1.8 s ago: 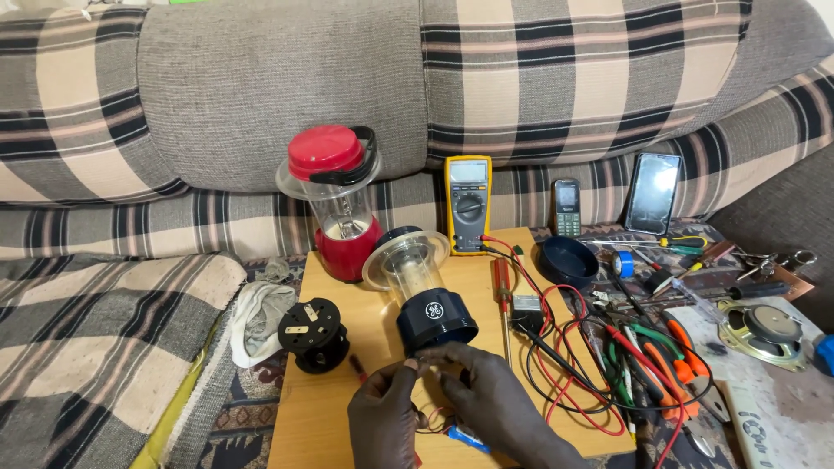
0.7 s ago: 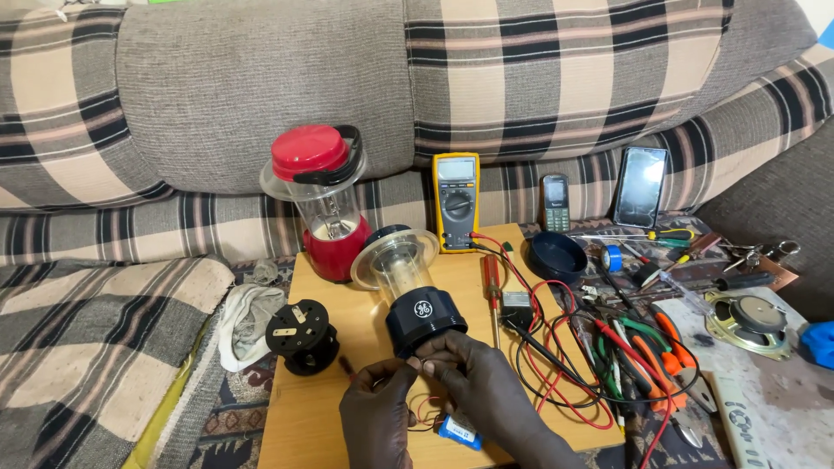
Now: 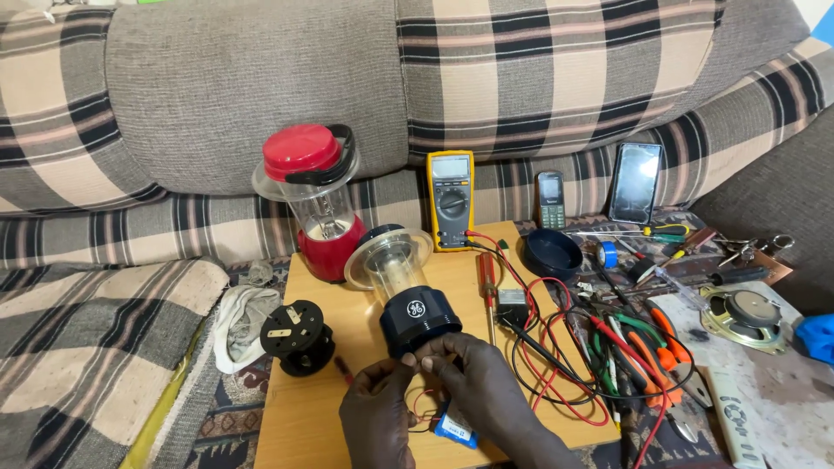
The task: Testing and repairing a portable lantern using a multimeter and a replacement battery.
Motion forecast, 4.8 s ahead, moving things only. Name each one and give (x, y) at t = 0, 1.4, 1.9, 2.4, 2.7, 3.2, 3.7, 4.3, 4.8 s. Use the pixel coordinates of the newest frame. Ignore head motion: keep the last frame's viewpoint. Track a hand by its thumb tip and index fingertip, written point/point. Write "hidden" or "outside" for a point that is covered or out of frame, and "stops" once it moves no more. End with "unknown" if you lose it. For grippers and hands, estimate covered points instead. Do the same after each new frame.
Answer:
left hand: (410, 353)/(402, 368) (419, 351)/(419, 359) (420, 354)/(413, 358) (423, 358)/(415, 359) (418, 355)/(416, 361) (425, 362)/(418, 357) (417, 357)/(413, 368) (414, 357)/(410, 365) (420, 352)/(416, 365)
right hand: (427, 358)/(419, 364) (430, 354)/(426, 356) (435, 355)/(428, 348) (430, 364)/(428, 356) (429, 361)/(427, 354) (433, 359)/(434, 355) (431, 358)/(432, 352) (429, 364)/(427, 353) (430, 355)/(440, 364)

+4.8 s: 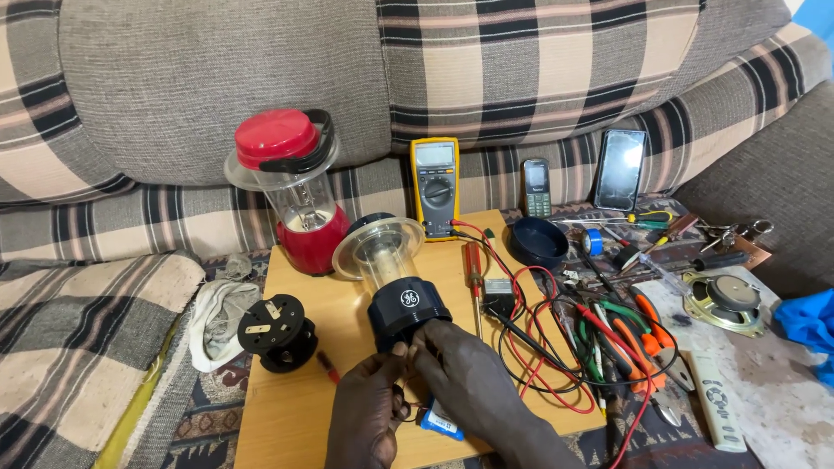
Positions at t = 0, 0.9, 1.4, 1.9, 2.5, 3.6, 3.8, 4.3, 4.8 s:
dark blue GE lantern: (394, 280) (394, 280) (394, 280) (394, 280) (394, 280) (394, 280) (392, 285) (367, 290) (394, 294)
left hand: (406, 345)/(402, 359) (401, 341)/(400, 358) (398, 341)/(402, 362) (401, 342)/(405, 362) (397, 341)/(405, 359) (358, 332)/(353, 335) (399, 286)/(371, 315) (341, 283)/(376, 284) (375, 286)/(423, 300)
right hand: (416, 348)/(426, 358) (418, 358)/(416, 339) (410, 351)/(422, 349) (413, 344)/(425, 355) (412, 350)/(423, 358) (422, 337)/(414, 341) (416, 341)/(405, 346) (427, 323)/(416, 321) (431, 322)/(419, 316)

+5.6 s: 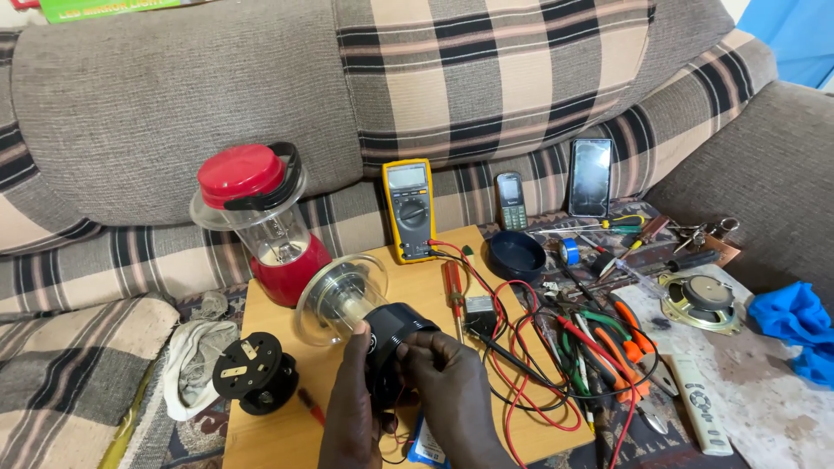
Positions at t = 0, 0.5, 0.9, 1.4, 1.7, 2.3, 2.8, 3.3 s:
left hand: (356, 321)/(392, 325) (363, 319)/(397, 329) (370, 323)/(378, 328) (388, 329)/(392, 354) (359, 324)/(394, 333) (358, 323)/(386, 326) (396, 360)/(332, 322) (387, 378)/(353, 337)
right hand: (404, 348)/(396, 348) (415, 348)/(400, 347) (419, 350)/(401, 346) (421, 353)/(403, 341) (409, 342)/(403, 343) (410, 353)/(396, 355) (404, 363)/(392, 355) (410, 348)/(405, 339)

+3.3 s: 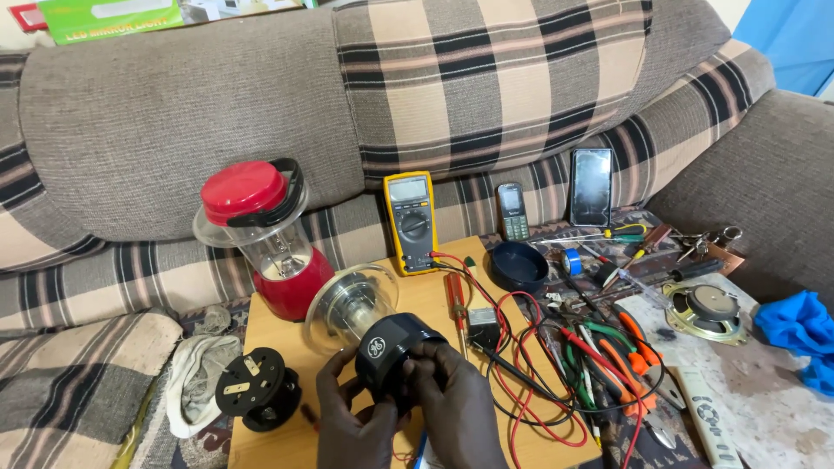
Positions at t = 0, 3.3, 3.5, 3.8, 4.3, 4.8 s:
dark blue GE lantern: (375, 332) (367, 356) (375, 357) (385, 358) (370, 358) (367, 353)
blue battery pack with wires: (424, 456) hidden hidden (439, 443) (432, 446) (436, 441)
left hand: (391, 395)/(357, 353) (305, 333)/(279, 332) (302, 316)/(289, 340) (313, 320)/(305, 334) (318, 325)/(306, 338) (303, 318)/(338, 312)

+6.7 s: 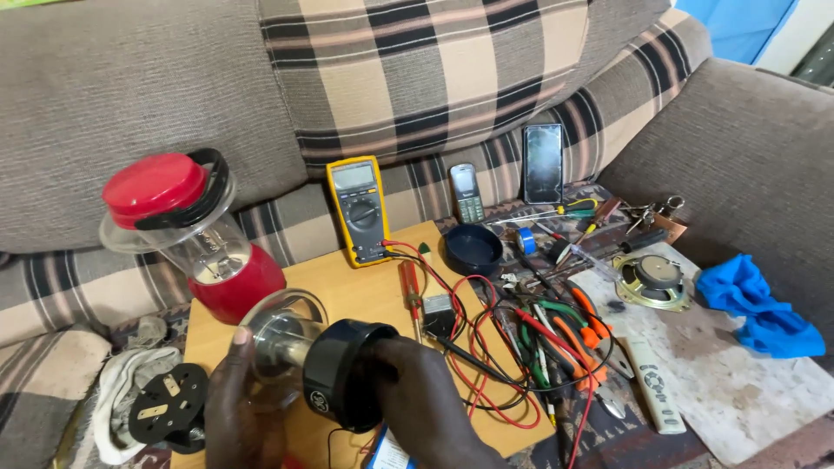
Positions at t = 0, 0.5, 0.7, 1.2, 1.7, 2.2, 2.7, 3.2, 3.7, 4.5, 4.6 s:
dark blue GE lantern: (315, 360) (310, 360) (309, 359) (318, 359) (309, 357) (252, 354) (192, 357) (259, 344) (226, 351) stops
left hand: (239, 324)/(281, 315) (238, 325)/(276, 319) (237, 324)/(270, 317) (245, 327)/(248, 339) (255, 327)/(237, 338) (259, 324)/(209, 326) (261, 325)/(209, 320) (255, 325)/(212, 321) (219, 334)/(202, 344) (180, 338)/(194, 342) (173, 340)/(186, 337)
right hand: (390, 382)/(353, 359) (387, 377)/(349, 350) (387, 379)/(348, 346) (389, 378)/(352, 348) (362, 369)/(350, 326) (362, 358)/(337, 334) unknown

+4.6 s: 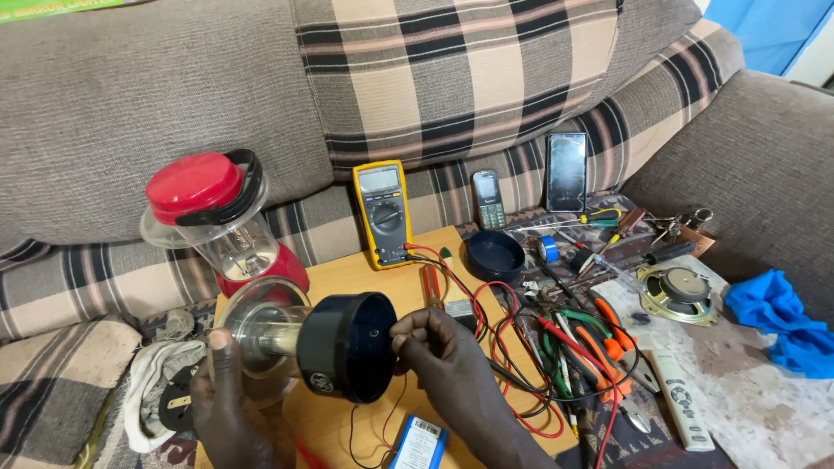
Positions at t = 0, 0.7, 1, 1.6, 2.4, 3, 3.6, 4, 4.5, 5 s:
dark blue GE lantern: (302, 341) (332, 342) (332, 340) (371, 297) stops
left hand: (214, 335)/(221, 333) (273, 330)/(256, 328) (279, 327)/(260, 328) (308, 383)/(289, 375) (371, 373)/(377, 369) (376, 360)/(377, 353) (401, 366)/(398, 372) (388, 366)/(394, 364) (417, 373)/(416, 382) (365, 393)/(368, 392)
right hand: (400, 338)/(391, 338) (428, 368)/(422, 371) (428, 382)/(415, 378) (411, 405)/(414, 396) (416, 388)/(438, 327) (434, 347)/(433, 344) (409, 356)/(410, 367) (437, 331)/(437, 322) (431, 344)/(427, 351) (432, 349)/(426, 355)

